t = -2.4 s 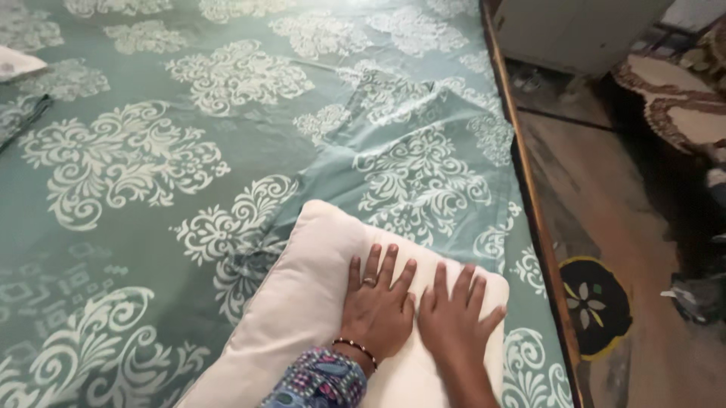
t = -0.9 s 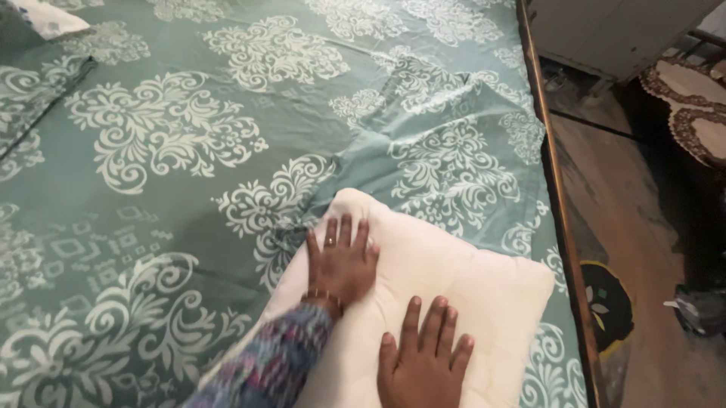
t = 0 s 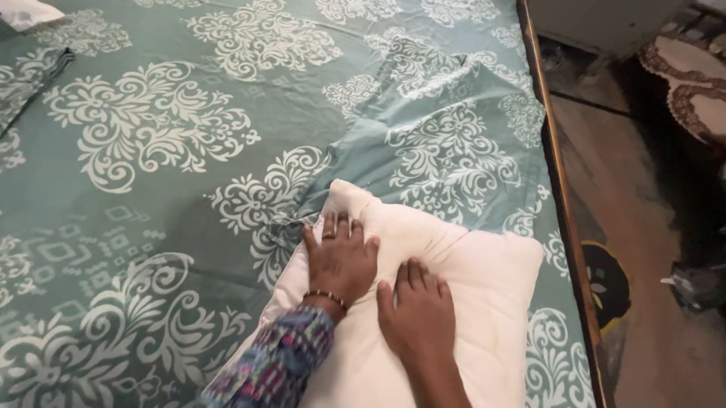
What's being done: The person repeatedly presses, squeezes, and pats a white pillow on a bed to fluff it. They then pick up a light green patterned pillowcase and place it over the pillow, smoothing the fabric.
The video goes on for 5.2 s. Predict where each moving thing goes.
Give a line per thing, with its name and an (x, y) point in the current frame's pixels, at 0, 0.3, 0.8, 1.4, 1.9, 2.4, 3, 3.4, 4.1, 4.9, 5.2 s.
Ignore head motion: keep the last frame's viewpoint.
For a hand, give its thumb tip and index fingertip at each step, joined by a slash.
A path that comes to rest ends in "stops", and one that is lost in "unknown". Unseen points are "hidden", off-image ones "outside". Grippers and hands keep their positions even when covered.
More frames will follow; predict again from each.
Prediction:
white square pillow: (391, 312) (380, 322) (384, 334) (387, 349) (394, 342) (395, 348) (392, 355) (389, 342) (357, 330) (346, 341) (346, 342)
left hand: (373, 241)/(354, 220) (372, 303)/(365, 261) (367, 311)/(362, 265) (333, 357)/(342, 311) (328, 373)/(340, 326) (416, 366)/(424, 326) (392, 358)/(373, 300) (391, 350)/(371, 293) (476, 310)/(464, 266) (458, 318)/(445, 277) (460, 317)/(455, 276)
right hand: (382, 287)/(405, 264) (383, 296)/(400, 272) (398, 372)/(419, 323) (351, 396)/(399, 347) outside/(423, 376) (459, 364)/(490, 335) (435, 398)/(500, 378) outside/(512, 393) (464, 290)/(490, 262) (465, 300)/(481, 280) (462, 304)/(478, 283)

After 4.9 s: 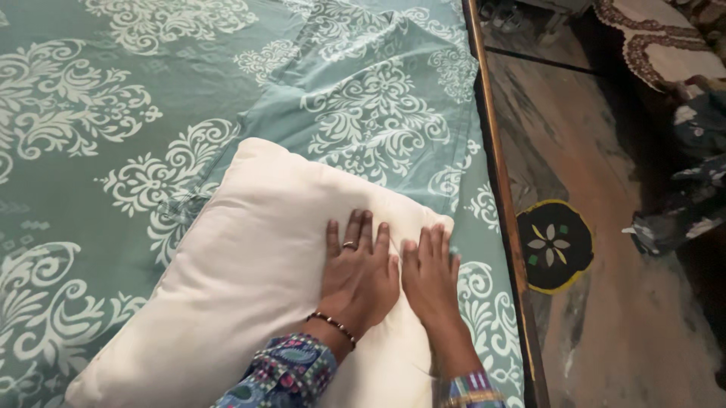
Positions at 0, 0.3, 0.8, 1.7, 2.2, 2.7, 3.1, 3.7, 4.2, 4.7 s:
white square pillow: (293, 295) (291, 294) (302, 282) (310, 278) (315, 285) (315, 282) (309, 282) (319, 304) (313, 288) (318, 283)
left hand: (395, 260)/(383, 223) (397, 259)/(392, 221) (397, 263)/(394, 222) (344, 245)/(345, 202) (335, 258)/(341, 218) (336, 259)/(341, 218) (341, 259)/(335, 219) (376, 341)/(383, 298) (378, 322)/(380, 278) (257, 280)/(257, 238)
right hand: (410, 247)/(428, 229) (405, 250)/(424, 231) (405, 270)/(427, 241) (346, 251)/(373, 219) (342, 263)/(376, 229) (344, 260)/(375, 228) (358, 263)/(390, 233) (379, 343)/(414, 313) (382, 322)/(418, 292) (260, 301)/(282, 256)

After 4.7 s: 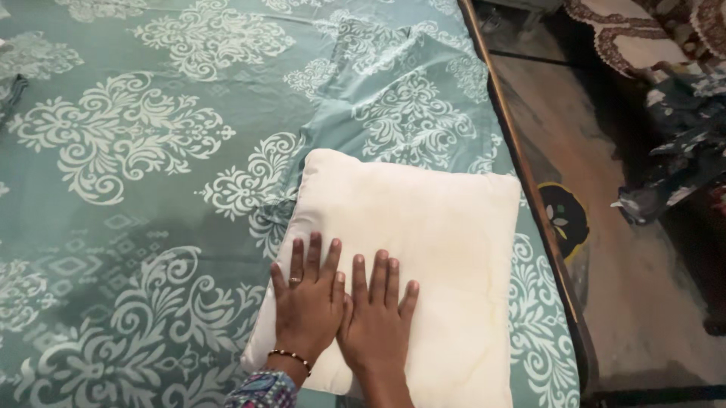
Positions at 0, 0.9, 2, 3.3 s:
white square pillow: (394, 275) (381, 281) (394, 268) (439, 304)
left hand: (341, 279)/(336, 243) (351, 241)/(343, 222) (385, 209)/(381, 190) (350, 254)/(359, 249)
right hand: (348, 295)/(362, 256) (357, 265)/(370, 238) (387, 226)/(393, 194) (557, 336)/(535, 322)

